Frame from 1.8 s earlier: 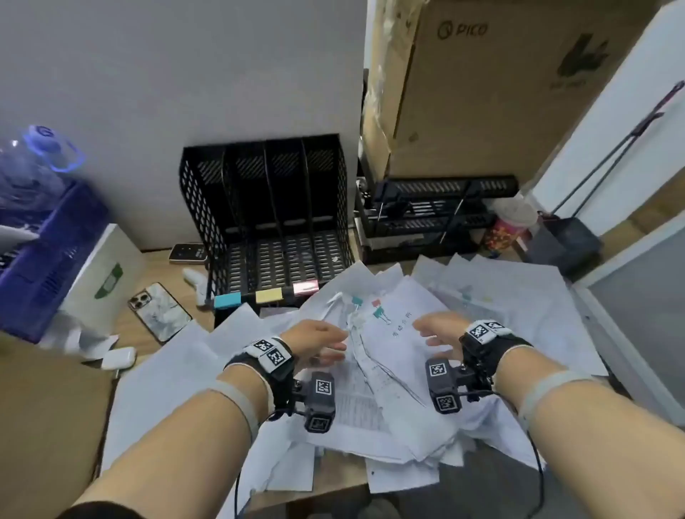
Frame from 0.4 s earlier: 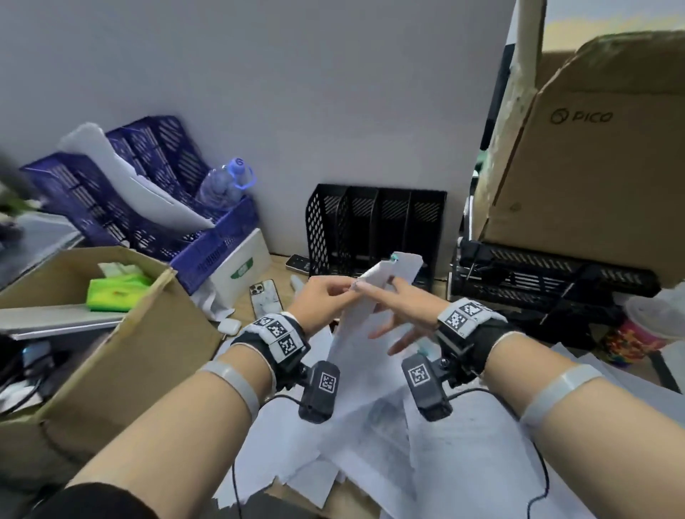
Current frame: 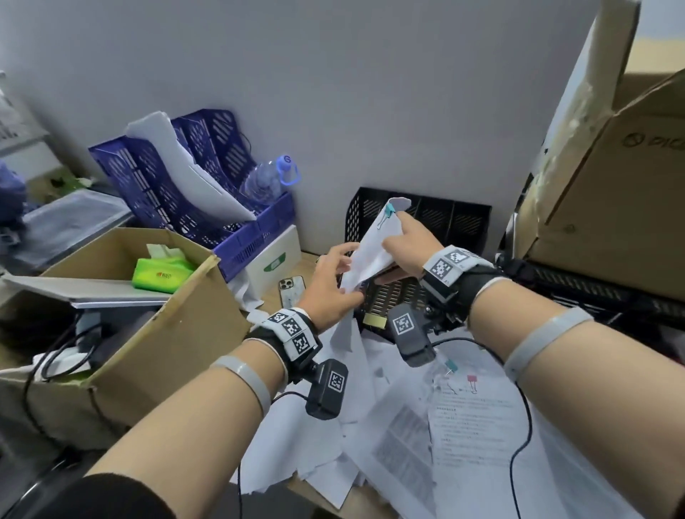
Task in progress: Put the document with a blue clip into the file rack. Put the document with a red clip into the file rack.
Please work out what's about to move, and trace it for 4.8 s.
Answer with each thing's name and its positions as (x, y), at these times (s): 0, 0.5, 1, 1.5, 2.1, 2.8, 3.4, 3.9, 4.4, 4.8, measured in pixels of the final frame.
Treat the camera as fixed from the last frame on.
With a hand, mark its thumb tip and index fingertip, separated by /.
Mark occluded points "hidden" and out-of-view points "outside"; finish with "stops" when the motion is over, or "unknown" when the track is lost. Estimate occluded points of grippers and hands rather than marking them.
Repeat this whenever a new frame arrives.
document with blue clip: (371, 251) (357, 233) (360, 256) (362, 273) stops
document with red clip: (484, 444) (484, 444) (484, 444) (484, 444) (480, 460) (445, 334) (433, 249) (450, 243) (423, 251) (427, 272)
left hand: (361, 295)/(363, 249) (346, 283)/(345, 262) (341, 276)/(351, 280) (401, 320)/(397, 332) (440, 393)/(436, 395) (432, 318)/(425, 316) (439, 317)/(414, 267) (440, 307)/(425, 261) (417, 298)/(417, 272) (420, 338)/(412, 343)
right hand: (389, 246)/(376, 232) (371, 214)/(357, 195) (343, 249)/(351, 245) (447, 321)/(441, 323) (512, 432)/(510, 437) (431, 352)/(443, 323) (443, 261)/(445, 262) (452, 255)/(447, 248) (423, 258)/(424, 271) (456, 328)/(448, 334)

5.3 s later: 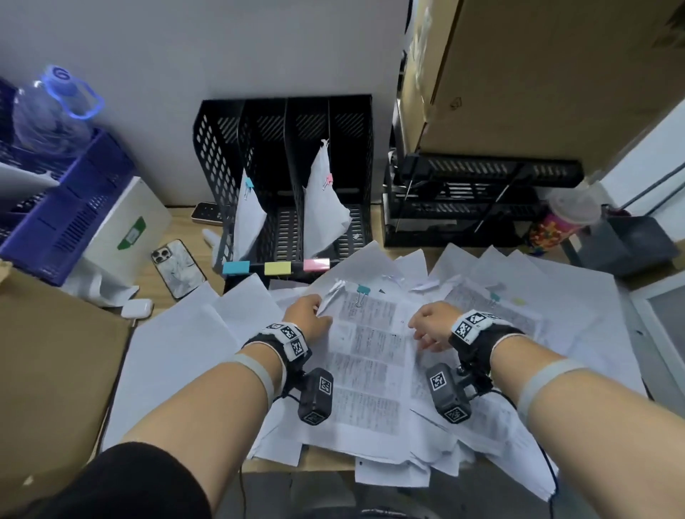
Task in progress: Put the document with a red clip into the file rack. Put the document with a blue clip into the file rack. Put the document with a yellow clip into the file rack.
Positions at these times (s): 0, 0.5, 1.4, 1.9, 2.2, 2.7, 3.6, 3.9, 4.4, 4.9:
document with blue clip: (248, 218) (248, 218) (248, 218) (217, 188) (220, 188) (240, 214) stops
document with blue clip: (362, 369) (321, 345) (284, 183) (231, 151) (225, 169) (242, 206) (250, 218) stops
illustrated document with yellow clip: hidden hidden (398, 363) (398, 363) (398, 363) (398, 363) (398, 363) (395, 365) (382, 364) (336, 322)
left hand: (327, 319)/(326, 318) (270, 314)/(271, 305) (253, 261)/(259, 240) (212, 232)/(213, 204) (215, 237)/(215, 208) (224, 244)/(225, 228) (335, 342)/(348, 344) (350, 356)/(332, 353) (317, 336)/(327, 335) (304, 322)/(296, 317)
right hand: (415, 324)/(411, 329) (325, 335)/(335, 335) (284, 213)/(282, 197) (229, 186)/(226, 162) (224, 179)/(224, 193) (240, 251)/(236, 261) (411, 337)/(409, 342) (405, 338)/(403, 314) (404, 326)/(413, 293) (370, 278)/(378, 287)

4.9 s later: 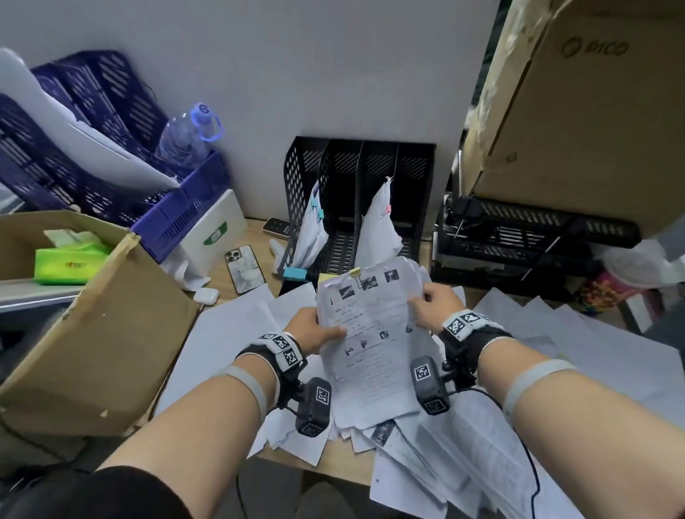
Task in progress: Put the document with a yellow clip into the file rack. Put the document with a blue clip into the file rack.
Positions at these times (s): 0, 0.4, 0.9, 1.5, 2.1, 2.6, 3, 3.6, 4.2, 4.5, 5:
document with blue clip: (307, 232) (307, 232) (307, 232) (307, 232) (307, 232) (307, 232) (307, 232) (307, 232) (307, 232) (297, 209) (296, 200)
document with blue clip: (316, 235) (316, 235) (316, 235) (316, 235) (316, 235) (316, 235) (316, 235) (316, 235) (316, 235) (300, 208) (300, 200)
illustrated document with yellow clip: (372, 340) (367, 250) (354, 217) (340, 205) (342, 236) stops
document with blue clip: (537, 366) (537, 366) (537, 366) (537, 366) (537, 366) (509, 420) (476, 391) (388, 313) (396, 191) (332, 175) (304, 188)
left hand: (347, 327)/(340, 323) (351, 258)/(354, 260) (314, 269)/(326, 246) (328, 261)/(322, 234) (446, 339)/(444, 338) (478, 376)/(469, 367) (442, 360)/(442, 352) (361, 292)/(355, 299) (332, 266)/(325, 242) (296, 248)/(293, 229) (276, 241)/(293, 213)
right hand: (413, 299)/(419, 309) (316, 240)/(332, 258) (348, 201)/(346, 200) (322, 218)/(324, 225) (480, 354)/(478, 364) (552, 437)/(564, 440) (538, 395)/(531, 396) (359, 339)/(383, 313) (389, 218)/(394, 196) (328, 192)/(325, 173) (302, 200)/(303, 213)

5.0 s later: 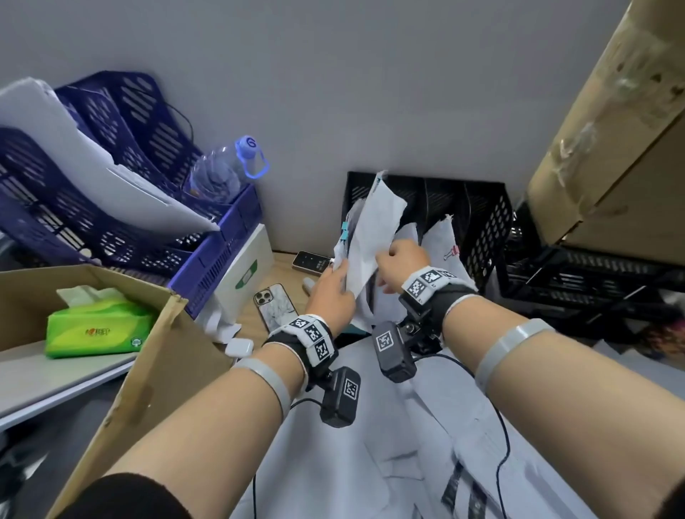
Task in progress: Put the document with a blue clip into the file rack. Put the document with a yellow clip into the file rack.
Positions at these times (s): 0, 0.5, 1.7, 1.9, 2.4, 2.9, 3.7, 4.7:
document with blue clip: (345, 241) (349, 267) stops
document with blue clip: (351, 241) (356, 270) stops
illustrated document with yellow clip: (405, 238) (405, 238) (405, 238) (405, 238) (405, 238) (405, 238) (374, 250) (388, 267)
document with blue clip: (372, 235) (363, 263) (365, 275) stops
text document with yellow clip: hidden hidden (615, 460) (571, 431) (474, 419) (500, 318) (406, 241) (385, 257)
left hand: (343, 297)/(355, 262) (349, 298)/(347, 261) (571, 449)/(580, 441) (554, 458)/(545, 435) (443, 371)/(445, 381) (454, 318)/(447, 302) (375, 290)/(379, 261) (378, 293)/(379, 304)
right hand: (380, 254)/(382, 269) (372, 293)/(370, 302) outside (658, 467)/(638, 452) (513, 408)/(533, 376) (518, 336)/(513, 307) (415, 254)/(418, 269) (436, 307)/(432, 294)

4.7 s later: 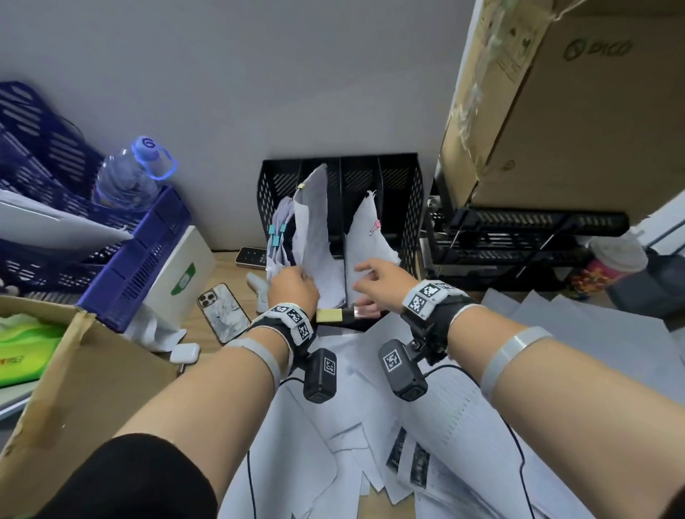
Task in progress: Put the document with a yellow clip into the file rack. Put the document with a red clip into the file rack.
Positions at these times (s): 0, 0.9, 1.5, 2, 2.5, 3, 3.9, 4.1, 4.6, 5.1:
text document with yellow clip: (317, 241) (334, 257) stops
table document with yellow clip: (471, 433) (471, 433) (515, 430) (474, 406) (416, 317) (403, 193) (335, 243) (342, 260) stops
black-striped document with red clip: hidden hidden hidden hidden (489, 463) (489, 463) (489, 463) (489, 463) (513, 445) (489, 405)
left hand: (305, 278)/(308, 288) (451, 382)/(437, 364) (458, 408)/(450, 396) (425, 344)/(408, 344) (384, 291)/(386, 315) (343, 301)/(344, 275) (318, 282)/(320, 266) (391, 308)/(391, 314) (466, 398)/(439, 370) (430, 348)/(424, 352)
right hand: (354, 283)/(354, 271) (502, 396)/(505, 405) (578, 412)/(566, 416) (516, 355)/(513, 364) (381, 358)/(407, 309) (420, 206)/(417, 205) (341, 293)/(330, 298) (418, 332)/(405, 337) (542, 427)/(542, 426) (521, 366)/(534, 351)

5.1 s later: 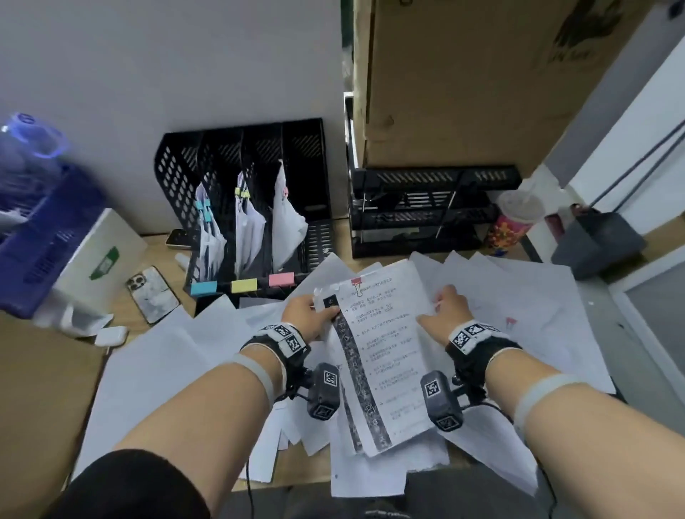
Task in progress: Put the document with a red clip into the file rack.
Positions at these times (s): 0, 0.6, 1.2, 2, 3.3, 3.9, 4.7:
document with red clip: (286, 223) (286, 223) (260, 183) (274, 210) (274, 210) (274, 210) (274, 200)
black-striped document with red clip: (383, 353) (343, 239) (251, 177) (262, 199) (290, 218) (290, 218) (275, 200)
document with red clip: (503, 334) hidden hidden hidden (485, 372) (353, 356) (318, 222)
left hand: (337, 307)/(333, 312) (308, 248)/(310, 241) (246, 228)/(252, 214) (257, 244)/(258, 234) (465, 356)/(463, 342) (304, 310)/(308, 310) (276, 263)/(272, 238)
right hand: (421, 317)/(436, 302) (354, 250)/(348, 247) (268, 177)/(263, 175) (267, 231)/(274, 248) (532, 372)/(548, 369) (377, 312)/(408, 287) (320, 230)/(325, 236)

